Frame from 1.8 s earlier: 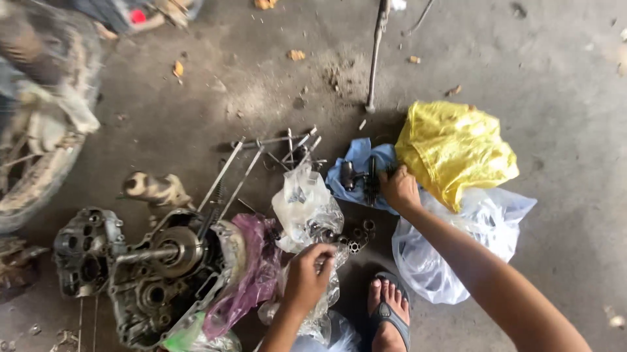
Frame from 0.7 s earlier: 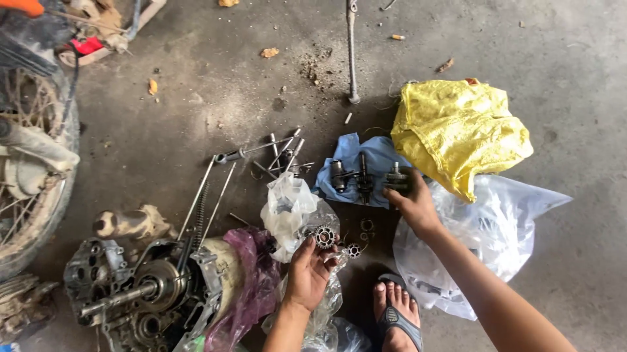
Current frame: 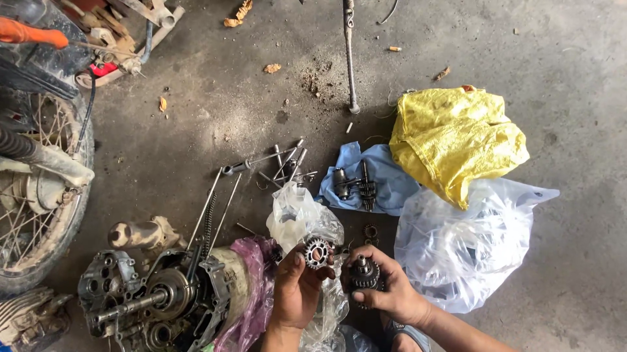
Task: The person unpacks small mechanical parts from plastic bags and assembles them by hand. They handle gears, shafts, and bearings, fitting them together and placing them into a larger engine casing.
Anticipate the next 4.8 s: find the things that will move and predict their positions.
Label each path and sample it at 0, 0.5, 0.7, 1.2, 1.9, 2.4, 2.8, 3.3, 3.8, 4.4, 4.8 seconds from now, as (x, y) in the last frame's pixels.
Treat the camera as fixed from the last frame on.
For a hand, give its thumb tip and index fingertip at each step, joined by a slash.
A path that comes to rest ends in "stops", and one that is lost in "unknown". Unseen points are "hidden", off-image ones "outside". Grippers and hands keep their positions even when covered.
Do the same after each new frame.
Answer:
transmission shaft with stacked gears: (364, 274) (385, 185) (380, 187) (380, 198) stops
silver gear with holes: (316, 252) (327, 266) (331, 268) (319, 277) (307, 279) (297, 281) (312, 265) hidden hidden hidden (290, 266)
small white plastic bag: (302, 217) (302, 217) (302, 217) (302, 217) (302, 217) (302, 217) (302, 217) (283, 221) (281, 223) (290, 232) (300, 223)
left hand: (297, 255)/(315, 247) (338, 271)/(330, 264) (340, 274)/(331, 267) (327, 283)/(319, 276) (326, 260)/(327, 250) (288, 269)/(298, 270) (325, 260)/(325, 251) (292, 253)/(289, 235) (296, 266)/(291, 227) (297, 276)/(279, 244) (297, 262)/(281, 244)
right hand: (356, 298)/(351, 264) (379, 192)/(392, 178) (375, 193)/(395, 175) (371, 223)/(371, 216) (357, 255)/(346, 242) (328, 315)/(332, 313) (347, 241)/(350, 234) (339, 229)/(344, 224) (328, 237)/(322, 224) (330, 241)/(337, 235) (337, 245)/(344, 239)

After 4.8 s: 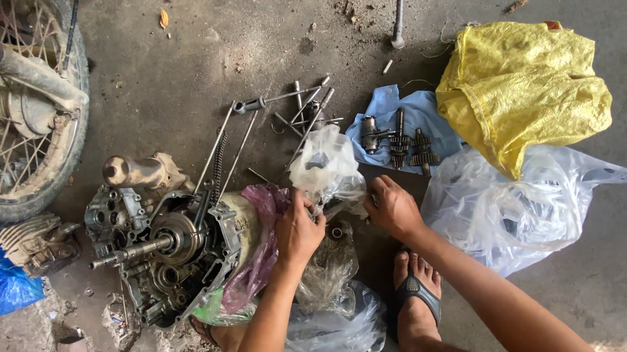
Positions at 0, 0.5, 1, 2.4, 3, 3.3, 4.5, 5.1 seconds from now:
silver gear with holes: (313, 216) (310, 218) hidden hidden (304, 219) (303, 220) (258, 222) (259, 207)
small white plastic bag: (326, 170) (325, 171) (326, 187) (359, 221) (324, 168) (324, 166) (282, 155) (282, 154)
left hand: (321, 213)/(305, 192) (319, 214)/(299, 192) (329, 223)/(315, 214) (361, 250)/(354, 235) (314, 207)/(308, 198) (313, 205)/(310, 201) (279, 201)/(273, 200) (280, 187)/(275, 186)
right hand: (367, 198)/(376, 193) (360, 209)/(369, 182) (351, 225)/(353, 204) (362, 236)/(359, 212) (361, 203)/(362, 197) (362, 206)/(361, 196) (386, 204)/(392, 188) (385, 212)/(394, 204)

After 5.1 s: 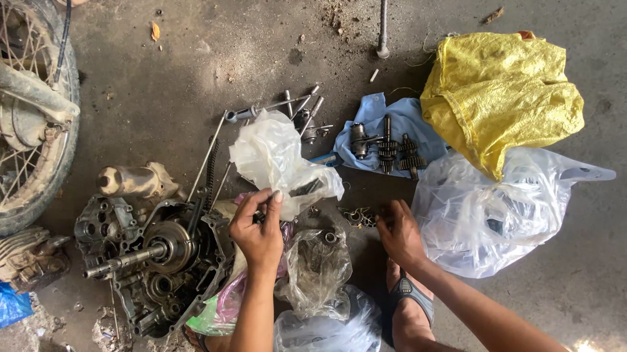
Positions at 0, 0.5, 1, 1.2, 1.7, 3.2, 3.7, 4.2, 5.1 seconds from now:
silver gear with holes: (259, 214) (260, 194) (264, 182) (266, 184) (280, 210) hidden hidden hidden hidden
small white plastic bag: (280, 163) (269, 144) (275, 150) (278, 150) (281, 149) (280, 144) stops
greasy clear plastic bag: (317, 269) (317, 269) (317, 269) (317, 269) (317, 269) (323, 268) (320, 266) (336, 263) (336, 263)
left hand: (278, 195)/(274, 194) (271, 174)/(265, 174) (268, 175)/(264, 170) (272, 177)/(266, 172) (295, 192)/(287, 191) (303, 251)/(307, 246) (301, 236)/(296, 236) (315, 212)/(315, 200) (336, 192)/(331, 181)
right hand: (379, 218)/(389, 211) (382, 214)/(387, 207) (385, 214)/(391, 208) (385, 214)/(394, 209) (387, 216)/(395, 212) (359, 263)/(349, 250) (360, 286)/(336, 267) (358, 258)/(349, 233) (373, 235)/(372, 221)

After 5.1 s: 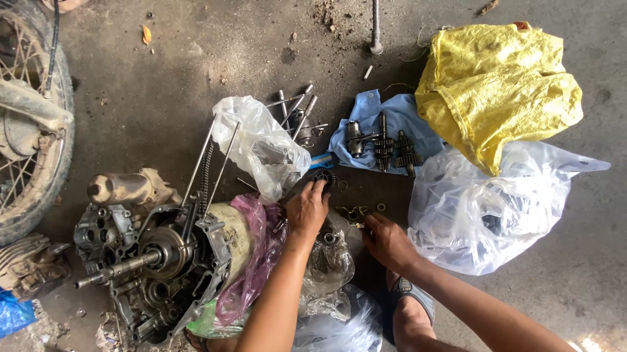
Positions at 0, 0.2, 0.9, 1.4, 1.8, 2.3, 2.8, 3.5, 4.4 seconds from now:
transmission shaft with stacked gears: (407, 154) (407, 154) (407, 154) (407, 154) (407, 154) (407, 154) (407, 154) (405, 151) (367, 261)
silver gear with holes: hidden hidden hidden hidden (344, 221) hidden hidden hidden (351, 252)
dark round gear: (322, 179) (320, 177) (308, 186) stops
left hand: (327, 192)/(322, 181) (323, 189)/(319, 180) (301, 196)/(306, 202) (324, 221)/(320, 211) (337, 226)/(339, 208) (328, 195)/(327, 189) (330, 182)/(329, 175) (326, 206)/(328, 203) (344, 265)/(353, 240)
right hand: (365, 235)/(364, 220) (366, 236)/(365, 219) (366, 236)/(365, 225) (356, 252)/(352, 238) (357, 228)/(358, 214) (360, 242)/(357, 241) (365, 196)/(374, 202) (406, 169)/(407, 138) (388, 280)/(367, 252)

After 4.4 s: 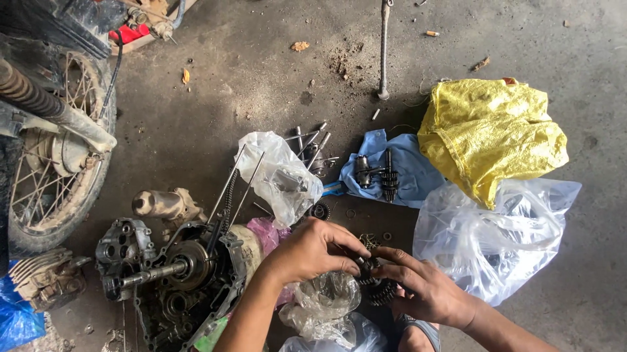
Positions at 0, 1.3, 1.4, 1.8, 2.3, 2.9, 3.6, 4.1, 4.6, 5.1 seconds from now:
transmission shaft with stacked gears: (376, 282) (376, 287) (376, 285) (374, 259) (353, 253) (348, 254) (345, 237) (349, 258) (358, 257) (363, 256)
small steel gear: hidden hidden hidden hidden (376, 249) (381, 235) (365, 224) (358, 252) hidden hidden
left hand: (358, 276)/(366, 254) (356, 282)/(366, 259) (357, 282)/(366, 259) (353, 251)/(372, 221) (331, 243)/(354, 236) (339, 248)/(358, 238) (339, 231)/(355, 223) (341, 240)/(360, 236) (341, 246)/(363, 239) (344, 241)/(369, 235)
right hand: (396, 300)/(378, 269) (392, 303)/(377, 274) (391, 302)/(379, 272) (386, 284)/(382, 253) (377, 278)/(373, 233) (396, 229)/(381, 216) (369, 244)/(360, 212) (373, 270)/(347, 236) (370, 279)/(357, 239) (365, 279)/(355, 230)

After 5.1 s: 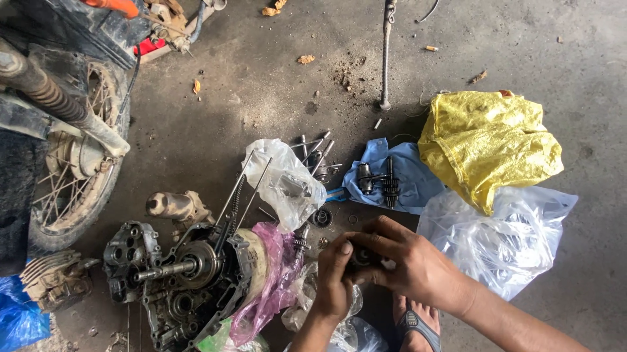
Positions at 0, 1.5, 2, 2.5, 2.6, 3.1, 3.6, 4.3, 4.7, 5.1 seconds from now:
transmission shaft with stacked gears: (361, 258) (354, 259) (356, 265) (344, 269) (341, 269) (319, 257) (349, 268) (428, 262) (436, 259) (424, 183)
left hand: (342, 244)/(367, 238) (339, 248)/(360, 248) (346, 253)/(359, 250) (341, 261)/(350, 250) (335, 263)/(346, 251) (312, 261)/(320, 233) (345, 269)/(343, 226) (378, 186)/(367, 167) (376, 191)/(360, 170) (356, 233)/(346, 220)
right hand: (362, 280)/(352, 232) (391, 228)/(393, 223) (363, 266)/(365, 255) (351, 280)/(346, 257) (349, 279)/(343, 258) (341, 253)/(334, 225) (363, 272)/(348, 247) (451, 243)/(418, 246) (434, 242)/(423, 244) (420, 175)/(417, 175)

